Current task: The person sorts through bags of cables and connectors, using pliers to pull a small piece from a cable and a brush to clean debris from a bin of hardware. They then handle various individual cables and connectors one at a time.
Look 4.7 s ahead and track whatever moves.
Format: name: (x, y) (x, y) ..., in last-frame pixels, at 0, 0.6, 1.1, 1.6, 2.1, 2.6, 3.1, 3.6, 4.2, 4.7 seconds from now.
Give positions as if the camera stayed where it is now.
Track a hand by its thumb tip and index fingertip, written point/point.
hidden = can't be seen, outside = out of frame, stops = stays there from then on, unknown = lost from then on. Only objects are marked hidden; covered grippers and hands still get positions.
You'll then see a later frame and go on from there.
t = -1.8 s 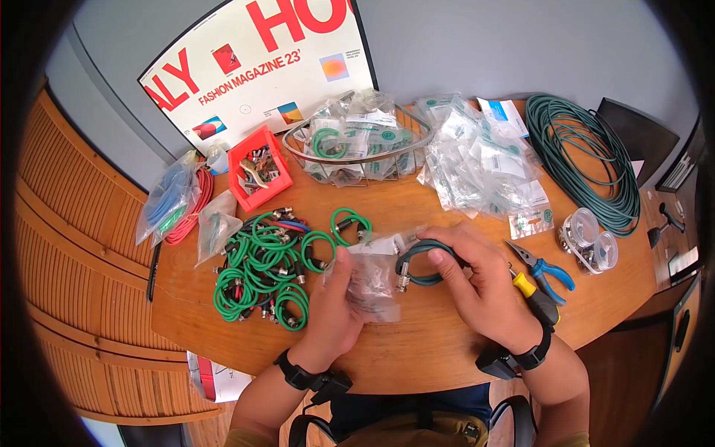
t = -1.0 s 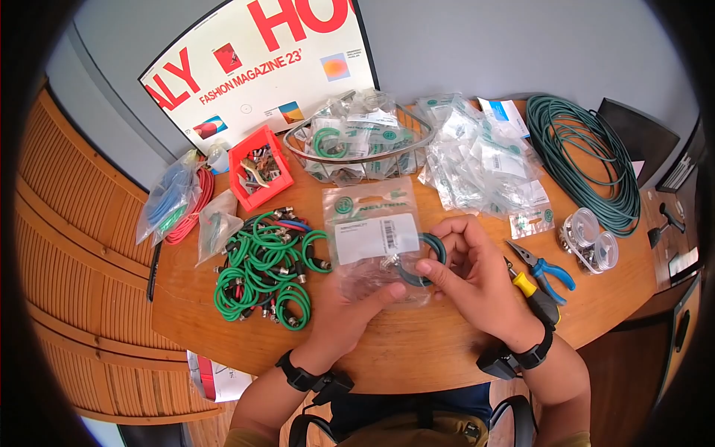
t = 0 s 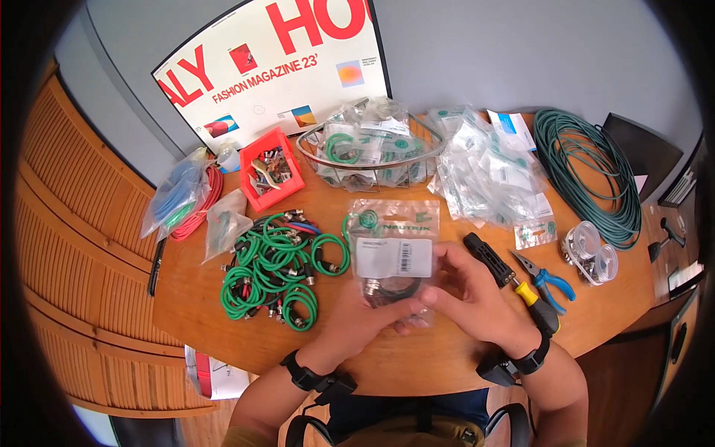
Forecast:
dark green coiled cable: (391, 282) (411, 268) (398, 104) hidden hidden hidden hidden hidden hidden hidden
clear labeled plastic bag: (393, 257) (407, 255) (382, 91) hidden hidden hidden hidden hidden hidden hidden
green coiled cable: (361, 233) (361, 233) (361, 233) (361, 233) (391, 242) (387, 257) (380, 262) (398, 246) (421, 225) (428, 226)
clear labeled plastic bag: hidden hidden hidden hidden hidden hidden (445, 196) (373, 247) (371, 247) (360, 249)
left hand: (418, 300)/(412, 268) (403, 282)/(397, 245) (423, 324)/(419, 266) (426, 316)/(422, 269) (420, 298)/(411, 294) (381, 257)/(394, 256) (375, 260)/(373, 237) (352, 248)/(377, 239) (349, 250)/(380, 244) (342, 246)/(362, 250)
right hand: (420, 286)/(415, 263) (438, 253)/(439, 246) (409, 98)/(409, 89) (384, 163)/(377, 154) (395, 240)/(395, 214) (464, 224)/(472, 203) (437, 250)/(439, 238) (430, 244)/(436, 223) (430, 235)/(429, 217) (438, 233)/(446, 210)

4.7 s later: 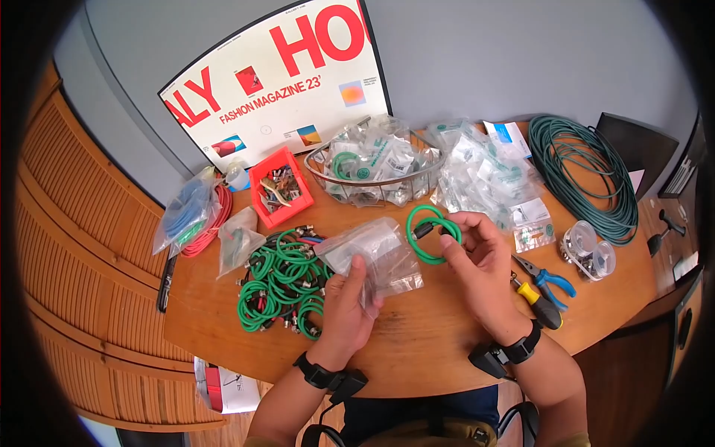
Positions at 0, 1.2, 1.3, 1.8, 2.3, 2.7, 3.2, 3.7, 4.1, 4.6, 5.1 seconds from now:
green coiled cable: (432, 235) (423, 257) (420, 262) (396, 261) (387, 272) (390, 271) (369, 138) (347, 154) (341, 159) stops
clear labeled plastic bag: (371, 259) (382, 258) (387, 261) (388, 266) (380, 265) (384, 264) (368, 136) (343, 155) stops
red and blue coiled cables: (309, 240) (309, 240) (309, 240) (309, 240) (309, 240) (309, 240) (309, 240) (309, 240) (309, 240) (360, 236) (382, 273)
left hand: (354, 257)/(373, 260) (371, 261)/(389, 259) (375, 264)/(393, 258) (368, 258)/(404, 248) (368, 256)/(399, 247) (400, 278)/(407, 255) (421, 302)/(417, 265) (416, 300)/(416, 264) (425, 305)/(426, 280) (415, 297)/(410, 264) (372, 262)/(391, 260)
right hand: (441, 241)/(448, 219) (438, 247)/(429, 230) (436, 247)/(428, 233) (422, 263)/(418, 245) (414, 276)/(417, 243) (417, 279)/(419, 256) (387, 150)/(391, 139) (355, 163)/(350, 150) (322, 243)/(317, 228) (377, 225)/(372, 227) (478, 227)/(483, 214)

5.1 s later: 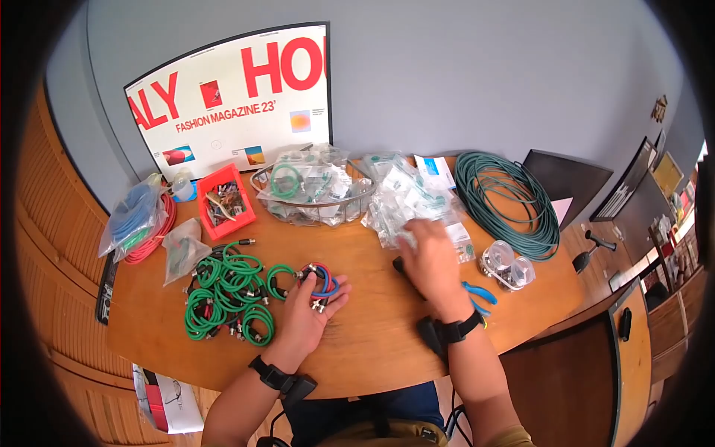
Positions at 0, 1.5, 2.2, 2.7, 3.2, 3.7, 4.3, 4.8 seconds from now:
red and blue coiled cables: (320, 284) (327, 277) (379, 243) (374, 257) (367, 269) (368, 268) (364, 274) (363, 273)
clear labeled plastic bag: (458, 242) (335, 277) (321, 279) (322, 277) (317, 278) (317, 279) (322, 283) (320, 284)
left hand: (311, 273)/(328, 272) (290, 265)/(327, 256) (318, 273)/(315, 258) (319, 274)/(318, 257) (323, 278)/(312, 258) (330, 282)/(319, 259) (328, 282)/(326, 263) (304, 266)/(324, 263)
right hand: (404, 244)/(408, 234) (342, 287)/(337, 278) (398, 244)/(389, 239) (381, 262)/(386, 252) (377, 269)/(376, 260) (377, 267)/(375, 256) (372, 273)/(368, 262) (371, 273)/(368, 265)

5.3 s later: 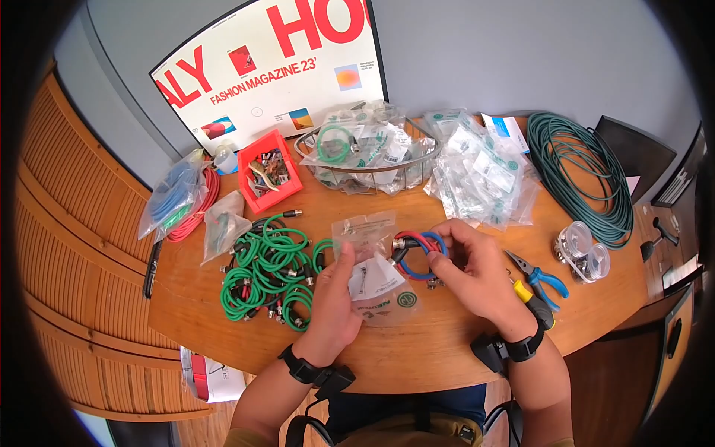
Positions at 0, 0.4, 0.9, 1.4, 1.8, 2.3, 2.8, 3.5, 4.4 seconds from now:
red and blue coiled cables: (419, 255) (416, 258) (404, 264) (377, 257) (379, 259) (392, 270) (389, 270) (380, 267) (399, 86)
clear labeled plastic bag: (374, 269) (386, 264) (391, 278) (373, 268) (374, 269) (385, 278) (387, 280) (384, 277) (414, 89)
left hand: (346, 246)/(372, 246) (378, 259)/(393, 251) (371, 254)/(395, 253) (356, 247)/(388, 248) (347, 244)/(389, 242) (360, 250)/(394, 253) (362, 250)/(400, 254) (359, 249)/(398, 253) (385, 271)/(397, 244)
right hand: (431, 257)/(430, 240) (426, 262)/(422, 248) (423, 275)/(416, 264) (413, 271)/(405, 247) (416, 280)/(403, 255) (429, 256)/(421, 247) (423, 265)/(417, 250) (406, 270)/(418, 249) (413, 105)/(411, 101)

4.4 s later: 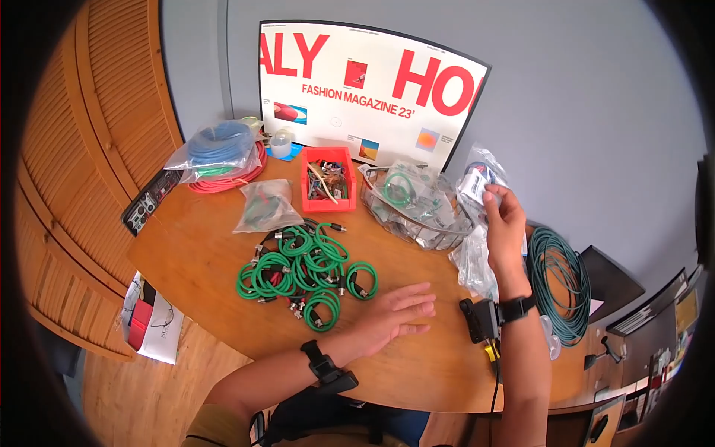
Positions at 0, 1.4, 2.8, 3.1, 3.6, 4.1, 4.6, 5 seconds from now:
clear labeled plastic bag: (480, 182) (445, 208) stops
green coiled cable: (361, 280) (361, 280) (430, 290) (449, 279) (422, 298) (422, 292) (427, 289) (412, 308)
clear labeled plastic bag: hidden (485, 262) (383, 258) (384, 261) (389, 265) (401, 264) (415, 279) (406, 296)
left hand: (427, 303)/(427, 288) (430, 325)/(429, 327) (384, 265)/(393, 267) (382, 266)/(391, 267) (386, 267)/(397, 268) (402, 276)/(411, 280) (416, 293)/(422, 289) (419, 298)/(422, 282)
right hand: (483, 197)/(481, 193) (466, 280)/(474, 270) (434, 302)/(436, 294) (459, 286)/(459, 282) (438, 297)/(437, 293) (438, 295)/(440, 286) (446, 288)/(448, 279) (435, 298)/(427, 287)

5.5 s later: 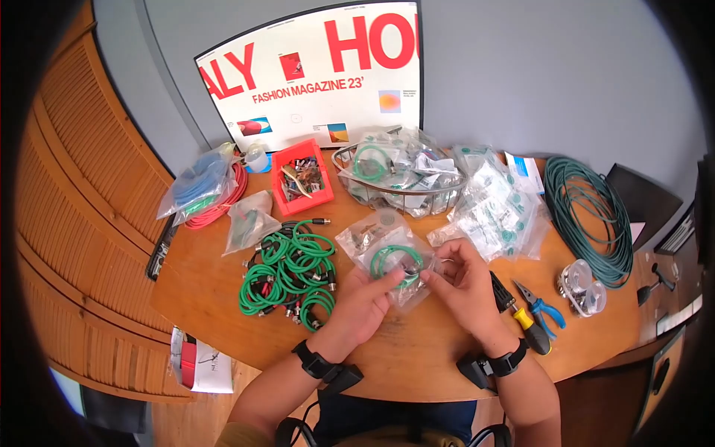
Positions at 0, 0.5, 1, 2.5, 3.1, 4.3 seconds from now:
green coiled cable: (395, 267) (398, 262) (419, 144) (401, 166) stops
clear labeled plastic bag: (388, 257) (389, 252) (411, 131) (394, 161) stops
green coiled cable: (314, 245) (314, 245) (314, 245) (413, 238) (414, 273) (408, 282)
left hand: (395, 268)/(397, 246) (404, 280)/(397, 249) (425, 299)/(419, 264) (390, 268)/(403, 255) (389, 270)/(409, 267) (394, 271)/(414, 264)
right hand: (422, 277)/(436, 257) (416, 277)/(422, 256) (435, 154)/(435, 144) (422, 266)/(417, 253) (448, 273)/(445, 252) (431, 294)/(423, 272)

